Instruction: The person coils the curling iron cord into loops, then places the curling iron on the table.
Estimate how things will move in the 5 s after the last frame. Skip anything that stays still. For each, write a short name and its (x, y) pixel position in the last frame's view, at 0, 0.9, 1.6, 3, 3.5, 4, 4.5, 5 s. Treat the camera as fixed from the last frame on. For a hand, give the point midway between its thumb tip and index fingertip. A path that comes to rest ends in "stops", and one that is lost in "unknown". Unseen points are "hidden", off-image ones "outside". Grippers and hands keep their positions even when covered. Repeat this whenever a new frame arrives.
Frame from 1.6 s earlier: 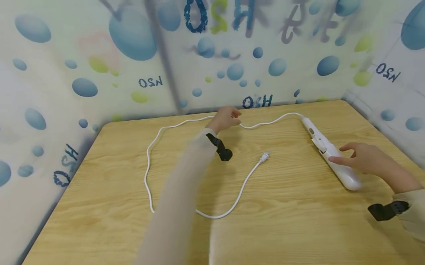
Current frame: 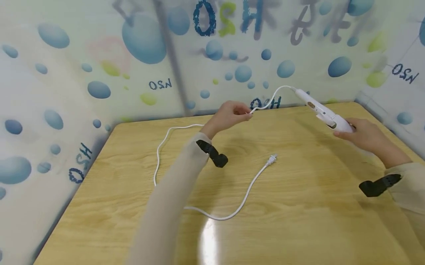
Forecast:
white curling iron: (332, 119) (307, 100) (281, 144) (281, 121) (272, 133) (269, 152) (265, 170) (264, 167)
white power cord: (159, 151) (143, 157) (155, 156) (156, 159) (154, 214) (154, 203) (152, 197) (154, 199)
left hand: (249, 116) (250, 153) (235, 140) (222, 140) (215, 140) (211, 138) (215, 132) (223, 120)
right hand: (333, 127) (315, 107) (295, 144) (291, 131) (288, 142) (284, 156) (279, 171) (277, 170)

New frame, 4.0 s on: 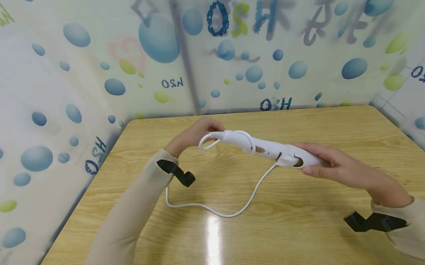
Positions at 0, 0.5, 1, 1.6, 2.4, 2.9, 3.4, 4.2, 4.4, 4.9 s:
white curling iron: (279, 152) (274, 169) (273, 167) (278, 143) (278, 148) (281, 149) (282, 154) (279, 172) (277, 173) (272, 163)
white power cord: (167, 195) (166, 188) (168, 190) (168, 151) (168, 158) (167, 199) (167, 192) (165, 190) (166, 186) (170, 198)
left hand: (221, 137) (225, 131) (234, 119) (242, 155) (239, 153) (229, 139) (221, 138) (223, 134) (226, 122) (241, 117)
right hand: (293, 157) (288, 171) (286, 170) (289, 152) (290, 156) (294, 158) (293, 161) (291, 175) (288, 176) (283, 168)

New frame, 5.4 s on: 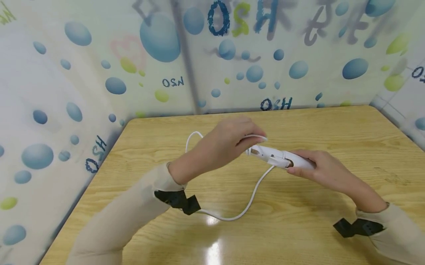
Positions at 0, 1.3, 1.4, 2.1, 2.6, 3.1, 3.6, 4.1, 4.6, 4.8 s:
white curling iron: (274, 156) (276, 152) (278, 149) (291, 129) (288, 139) (283, 158) (282, 176) (275, 184) (269, 180) (266, 176)
white power cord: (187, 147) (175, 144) (175, 146) (177, 161) (179, 162) (181, 161) (174, 193) (176, 189) (185, 189) (183, 172)
left hand: (260, 139) (236, 121) (236, 126) (244, 156) (245, 152) (240, 150) (235, 143) (233, 128) (225, 119) (227, 122)
right hand: (284, 161) (290, 157) (292, 155) (303, 141) (302, 150) (297, 163) (295, 178) (292, 186) (284, 182) (281, 178)

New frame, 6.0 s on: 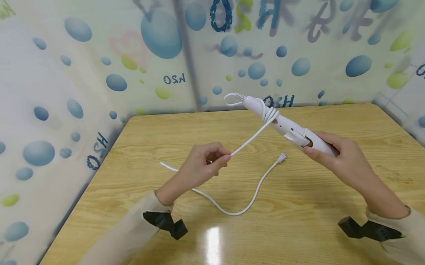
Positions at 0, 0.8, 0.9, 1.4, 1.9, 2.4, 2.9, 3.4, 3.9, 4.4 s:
white curling iron: (290, 129) (282, 146) (282, 148) (279, 163) (272, 177) (267, 177) (272, 150) (284, 129) (277, 149) (278, 165)
white power cord: (169, 168) (179, 155) (179, 155) (185, 182) (191, 152) (187, 151) (236, 151) (251, 152) (255, 140) (246, 153)
left hand: (228, 159) (243, 147) (241, 144) (231, 125) (234, 124) (241, 124) (249, 158) (242, 155) (242, 146) (235, 146)
right hand: (304, 143) (297, 154) (295, 156) (293, 166) (285, 180) (280, 179) (286, 157) (297, 143) (289, 157) (290, 171)

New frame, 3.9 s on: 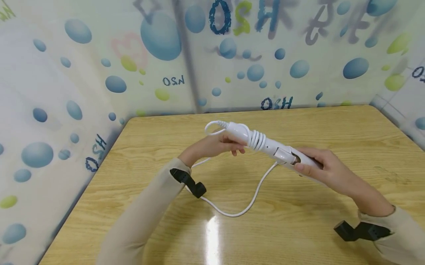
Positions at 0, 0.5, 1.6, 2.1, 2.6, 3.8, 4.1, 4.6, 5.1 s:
white curling iron: (276, 150) (277, 166) (264, 190) (267, 162) (270, 145) (275, 148) (273, 152) (268, 168) (268, 177)
white power cord: (254, 141) (245, 154) (246, 168) (247, 156) (259, 148) (253, 140) (252, 143) (248, 163) (249, 175)
left hand: (241, 147) (234, 147) (236, 136) (248, 154) (249, 168) (233, 142) (233, 140) (232, 135) (227, 123)
right hand: (288, 158) (289, 172) (279, 190) (278, 168) (283, 154) (287, 157) (285, 160) (284, 172) (282, 178)

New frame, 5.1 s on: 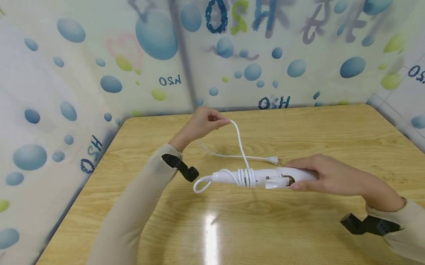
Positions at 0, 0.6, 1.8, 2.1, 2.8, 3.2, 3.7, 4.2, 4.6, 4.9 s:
white curling iron: (266, 178) (267, 156) (261, 143) (270, 126) (277, 125) (269, 139) (262, 158) (258, 167) (257, 184) (260, 187)
white power cord: (246, 176) (251, 153) (250, 134) (255, 120) (259, 114) (248, 132) (243, 156) (239, 167) (238, 187) (242, 190)
left hand: (224, 124) (238, 131) (249, 137) (237, 160) (226, 160) (226, 153) (215, 143) (217, 139) (223, 140) (219, 134)
right hand: (280, 179) (280, 161) (266, 148) (281, 137) (288, 136) (281, 145) (277, 159) (273, 168) (273, 183) (277, 187)

